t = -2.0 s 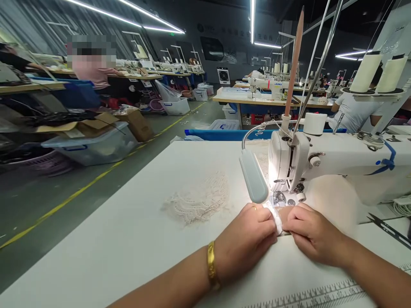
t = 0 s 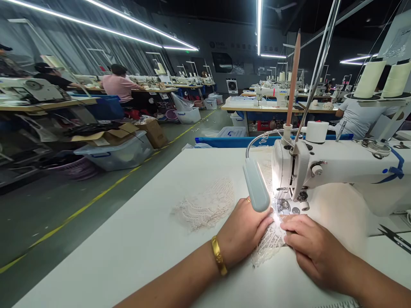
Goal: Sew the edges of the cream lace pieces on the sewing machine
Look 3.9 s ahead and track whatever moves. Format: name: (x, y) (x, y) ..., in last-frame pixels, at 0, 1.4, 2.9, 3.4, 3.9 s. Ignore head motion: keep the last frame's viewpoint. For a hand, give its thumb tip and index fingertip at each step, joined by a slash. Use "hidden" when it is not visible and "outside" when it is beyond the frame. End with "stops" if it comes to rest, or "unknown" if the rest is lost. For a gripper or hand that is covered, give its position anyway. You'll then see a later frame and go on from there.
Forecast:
cream lace piece: (270, 238) (270, 232) (271, 226) (277, 219) (277, 215)
right hand: (300, 248)/(283, 249) (298, 244)/(284, 247) (293, 239)/(286, 250) (292, 237)/(286, 245) (291, 229)/(279, 228)

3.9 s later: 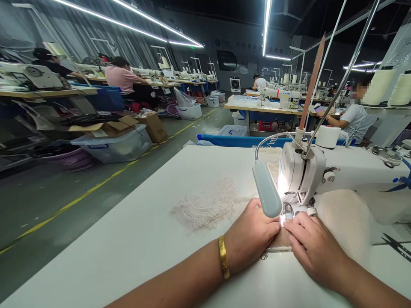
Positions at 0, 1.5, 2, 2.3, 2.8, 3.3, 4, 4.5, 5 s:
cream lace piece: hidden hidden (212, 211) (210, 211) (275, 288) (285, 271) (289, 270) (288, 270) (284, 278)
right hand: (295, 233)/(283, 232) (298, 241)/(289, 235) unknown

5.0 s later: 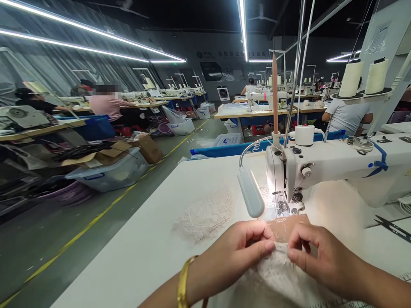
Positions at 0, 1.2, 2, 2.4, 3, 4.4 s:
cream lace piece: (280, 270) (267, 245) (269, 239) (269, 239) (269, 240) (276, 229)
left hand: (278, 242)/(269, 254) (267, 207)/(266, 212) (272, 208)/(270, 214) (270, 210)/(270, 216) (272, 210)/(272, 217) (276, 227)/(279, 215)
right hand: (288, 254)/(295, 259) (303, 242)/(288, 249) (300, 240)/(282, 243) (299, 239)/(280, 242) (300, 238)/(280, 243) (297, 236)/(289, 246)

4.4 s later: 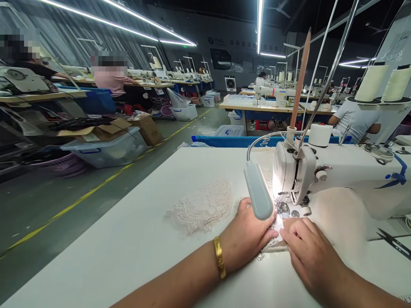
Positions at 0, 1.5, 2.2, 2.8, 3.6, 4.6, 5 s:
cream lace piece: (274, 232) (278, 220) (276, 213) (274, 203) hidden hidden hidden
cream lace piece: hidden hidden hidden hidden hidden (203, 212) (275, 288)
left hand: (274, 230)/(279, 218) (272, 228)/(277, 238) (273, 220)/(276, 228) (271, 216)/(275, 222) (233, 206)/(235, 207) (195, 197)/(194, 202) (256, 286)/(252, 300)
right hand: (296, 243)/(287, 253) (294, 234)/(284, 237) (293, 229)/(280, 222) (298, 224)/(287, 216) (294, 241)/(285, 243) (293, 243)/(288, 246) (295, 244)/(285, 248)

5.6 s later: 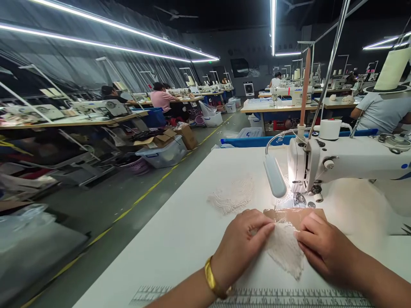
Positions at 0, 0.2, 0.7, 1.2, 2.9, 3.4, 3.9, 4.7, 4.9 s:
cream lace piece: (285, 246) (292, 246) (293, 245) (293, 245) (278, 232) (285, 224) (285, 225) (289, 220) (289, 219)
left hand: (272, 223)/(273, 233) (284, 229)/(281, 242) (297, 216)/(293, 227) (300, 222)/(291, 230) (294, 216)/(285, 210) (283, 198)/(283, 203) (283, 208)/(288, 218) (291, 213)/(293, 207) (291, 212)/(293, 207)
right hand: (301, 243)/(302, 253) (302, 239)/(301, 250) (300, 230)/(303, 231) (299, 228)/(304, 229) (307, 224)/(303, 230) (315, 231)/(299, 233) (312, 229)/(294, 228) (310, 225)/(303, 235) (310, 225)/(302, 235)

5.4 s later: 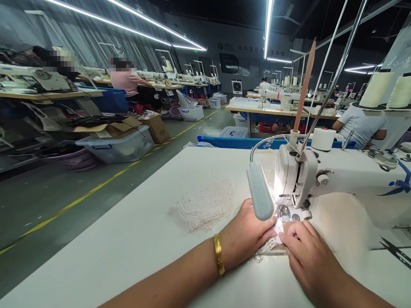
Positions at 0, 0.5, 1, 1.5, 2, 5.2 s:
cream lace piece: (274, 236) (279, 229) (278, 226) (278, 226) (279, 224) hidden
right hand: (296, 246)/(284, 254) (293, 244)/(283, 252) (295, 244)/(280, 247) (297, 244)/(289, 257) (296, 237)/(285, 242) unknown

